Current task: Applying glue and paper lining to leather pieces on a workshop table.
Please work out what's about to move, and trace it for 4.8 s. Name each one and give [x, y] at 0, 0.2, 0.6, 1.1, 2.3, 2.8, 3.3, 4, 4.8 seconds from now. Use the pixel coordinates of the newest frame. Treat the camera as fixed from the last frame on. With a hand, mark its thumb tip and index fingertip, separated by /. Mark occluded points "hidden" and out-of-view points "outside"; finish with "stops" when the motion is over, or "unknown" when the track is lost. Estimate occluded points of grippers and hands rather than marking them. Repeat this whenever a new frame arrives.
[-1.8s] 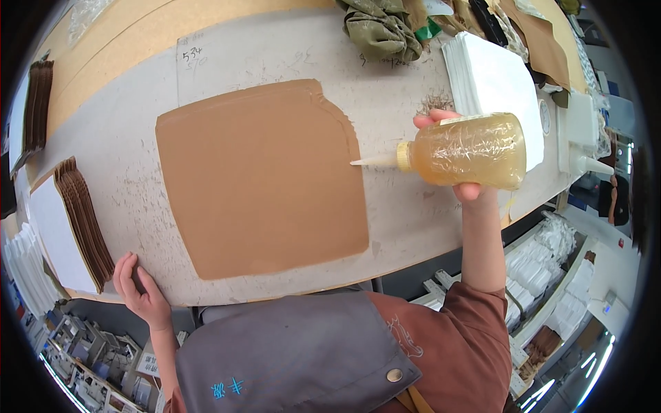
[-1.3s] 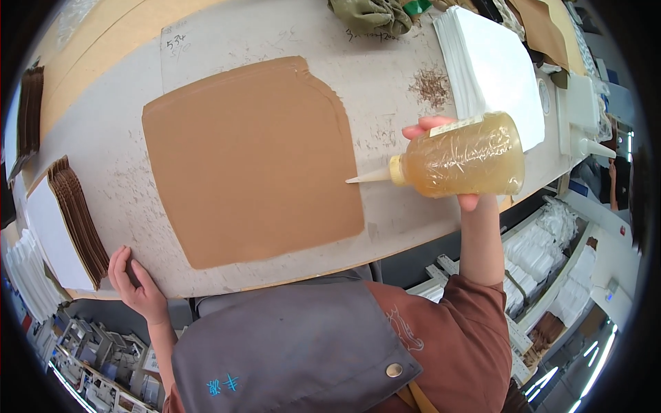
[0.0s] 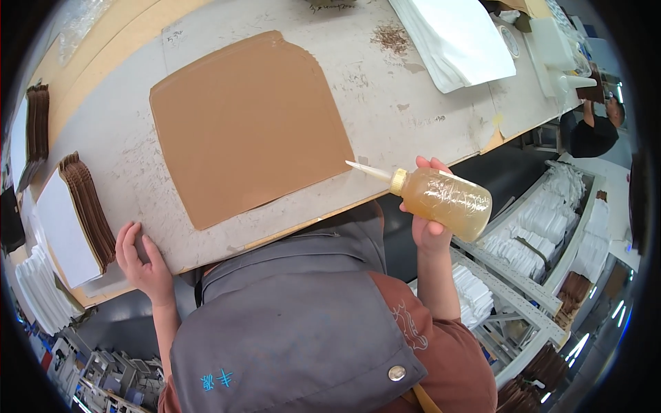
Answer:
glue squeeze bottle: [438, 200] [435, 207] [415, 216] [364, 230] [306, 262] [361, 253] [417, 227] [510, 127] [516, 111]
left hand: [142, 239]/[136, 225] [143, 238]/[137, 224] [146, 237]/[140, 224] [149, 236]/[143, 224] [153, 238]/[146, 224] [150, 237]/[144, 224] [146, 238]/[140, 224] [140, 239]/[131, 231] [175, 211]/[170, 211]
right hand: [434, 232]/[435, 156] [424, 238]/[435, 162] [402, 249]/[412, 170] [341, 275]/[356, 182] [282, 291]/[280, 222] [329, 278]/[345, 208] [376, 256]/[415, 182] [514, 112]/[526, 107] [527, 210]/[501, 173]

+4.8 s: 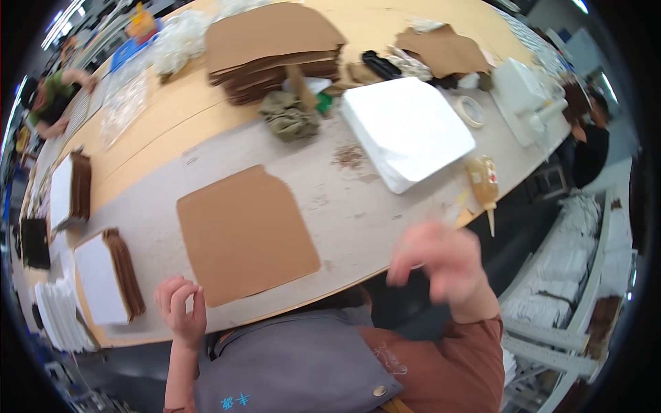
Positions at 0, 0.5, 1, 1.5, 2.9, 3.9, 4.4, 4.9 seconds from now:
white paper lining sheet: [409, 128] [409, 128] [409, 128] [386, 123] [393, 115] [395, 108] [392, 103] [396, 76]
left hand: [195, 288]/[191, 287] [262, 265]/[263, 262] [286, 270]/[288, 266] [287, 270]/[291, 262] [361, 130]/[365, 115] [352, 101]/[343, 93] [355, 114]/[350, 94] [344, 87]/[371, 119]
right hand: [428, 287]/[402, 262] [440, 189]/[427, 166] [438, 166]/[423, 142] [410, 166]/[401, 149] [410, 147]/[409, 124] [428, 87]/[434, 75] [384, 107]/[385, 102] [423, 85]/[423, 78]

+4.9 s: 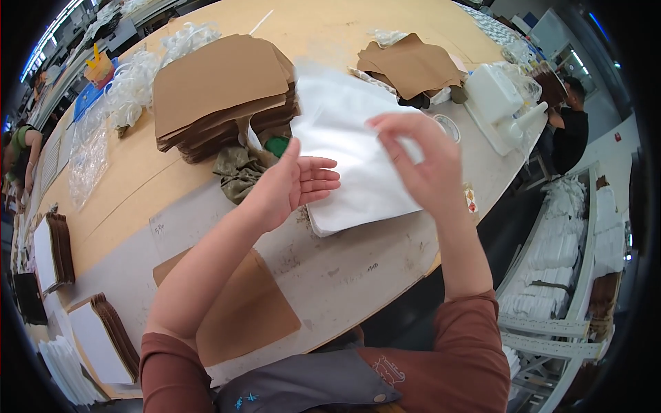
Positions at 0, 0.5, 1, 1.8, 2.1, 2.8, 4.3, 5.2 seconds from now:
white paper lining sheet: [351, 129] [362, 151] [302, 137] [214, 309] [205, 311] [198, 282] stops
left hand: [297, 137]/[332, 165] [293, 140]/[315, 162] [238, 148]/[261, 124] [173, 318]/[178, 310] [174, 320]/[163, 304] [171, 297]/[168, 289] stops
right hand: [385, 133]/[385, 125] [345, 195]/[343, 191] [380, 184]/[388, 157] [265, 285]/[259, 262] [261, 295]/[245, 284] [252, 263]/[242, 256] [255, 260]/[247, 251] [247, 260]/[241, 253]

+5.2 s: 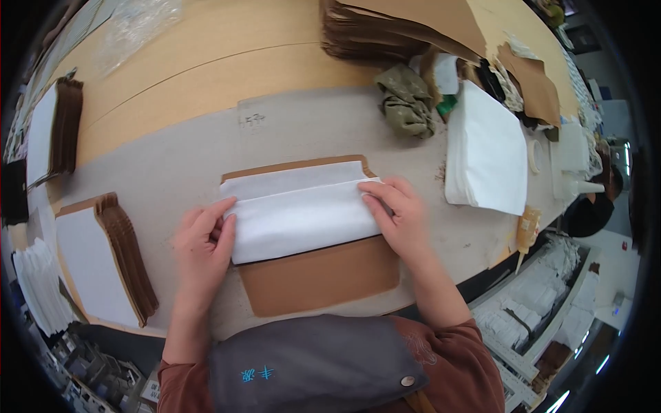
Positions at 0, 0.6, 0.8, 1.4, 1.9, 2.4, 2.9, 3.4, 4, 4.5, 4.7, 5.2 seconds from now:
white paper lining sheet: [303, 213] [308, 211] [314, 206] [331, 205] [320, 207] [341, 201] [342, 201] [343, 201] [319, 212] [310, 217] [315, 233] [315, 225]
left hand: [230, 217]/[232, 201] [232, 216]/[223, 186] [294, 221]/[295, 183] [331, 225]/[337, 186] [284, 213]/[290, 173] [339, 211]/[352, 178] [344, 217]/[352, 176] [344, 215]/[352, 174] [280, 242]/[280, 176] [232, 260]/[242, 233] [244, 297]/[257, 285] [256, 300]/[271, 291]
right hand: [368, 198]/[365, 188] [377, 201]/[374, 187] [370, 202]/[366, 188] [375, 194]/[388, 188] [385, 202]/[387, 197] [385, 198]/[390, 191] [379, 199]/[390, 178] [380, 187]/[386, 180] [384, 264]/[390, 259] [396, 254]/[388, 244] [400, 275]/[390, 273] [396, 279]/[385, 276]

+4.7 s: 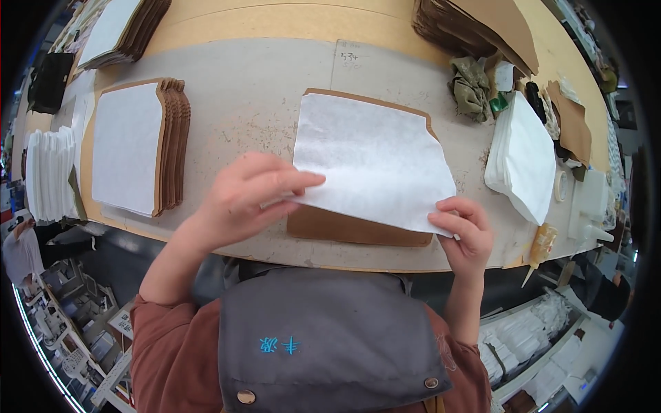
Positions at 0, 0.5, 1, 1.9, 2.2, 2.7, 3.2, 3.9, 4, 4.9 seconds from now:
left hand: [289, 200]/[317, 180] [290, 219]/[312, 209] [287, 228]/[299, 224] [306, 248]/[317, 211] [322, 218]/[346, 171] [348, 251]/[379, 200] [352, 272]/[381, 236] [386, 207]/[420, 178] [394, 180]/[423, 145] [373, 159]/[358, 101]
right hand: [435, 227]/[433, 215] [426, 238]/[419, 228] [420, 243]/[416, 234] [408, 247]/[412, 235] [411, 245]/[412, 235] [407, 246]/[410, 234] [426, 248]/[435, 233] [414, 259]/[413, 248] [415, 258]/[414, 249] [410, 262]/[415, 251]

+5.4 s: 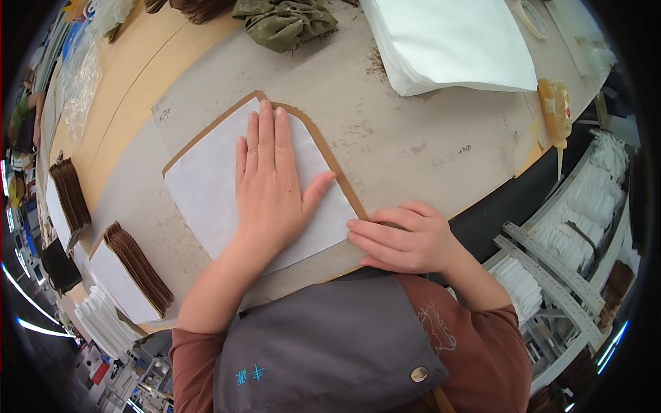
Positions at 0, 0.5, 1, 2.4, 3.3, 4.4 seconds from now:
white paper lining sheet: [229, 186] [229, 186] [229, 186] [229, 186] [229, 186] [246, 204]
brown leather piece: [330, 160] [330, 160] [330, 160] [330, 160] [330, 160] [313, 130]
left hand: [325, 173]/[278, 112] [349, 262]/[340, 181] [333, 256]/[335, 202] [277, 266]/[231, 231] [267, 274]/[219, 237] [200, 160]/[184, 154]
right hand: [366, 252]/[360, 236] [400, 224]/[405, 176] [408, 199]/[405, 169] [278, 267]/[258, 213] [377, 240]/[398, 165] [394, 172]/[403, 125]

